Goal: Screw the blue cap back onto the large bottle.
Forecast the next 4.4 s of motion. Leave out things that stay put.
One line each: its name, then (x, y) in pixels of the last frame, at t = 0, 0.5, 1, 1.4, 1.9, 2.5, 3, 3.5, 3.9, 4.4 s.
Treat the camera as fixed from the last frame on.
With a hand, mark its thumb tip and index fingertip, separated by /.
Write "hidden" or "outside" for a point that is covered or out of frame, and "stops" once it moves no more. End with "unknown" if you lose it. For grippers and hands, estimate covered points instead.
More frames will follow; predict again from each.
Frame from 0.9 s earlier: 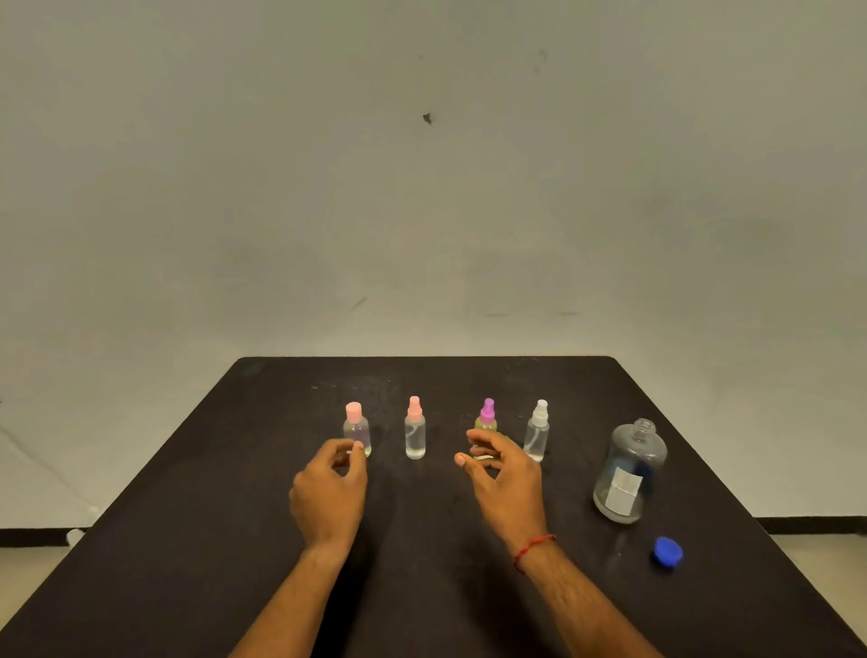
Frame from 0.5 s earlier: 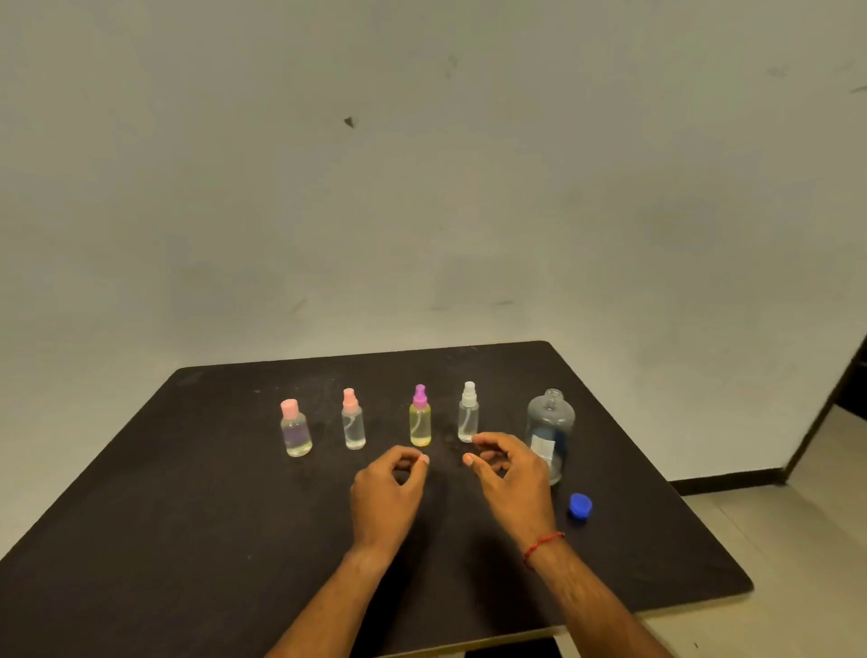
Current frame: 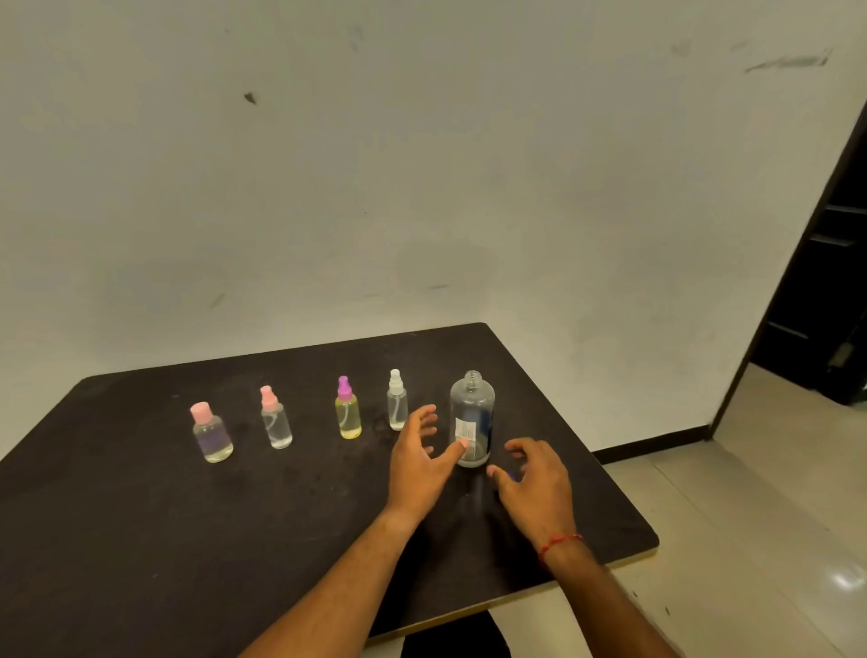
blue bottle cap: (506, 464) (516, 447) (496, 376) (483, 371) (477, 371) stops
left hand: (466, 443)/(438, 408) (496, 427)/(466, 384) (496, 427)/(469, 385) (497, 427)/(471, 385) (497, 428)/(470, 385) (497, 428)/(468, 385) (494, 430)/(471, 385) stops
right hand: (489, 469)/(503, 445) (502, 456)/(510, 433) (493, 391)/(495, 365) (488, 384)/(470, 369) (470, 377)/(467, 367) (481, 383)/(467, 361) (467, 383)/(469, 356) (463, 382)/(475, 350) (466, 378)/(470, 363) (465, 386)/(476, 376)

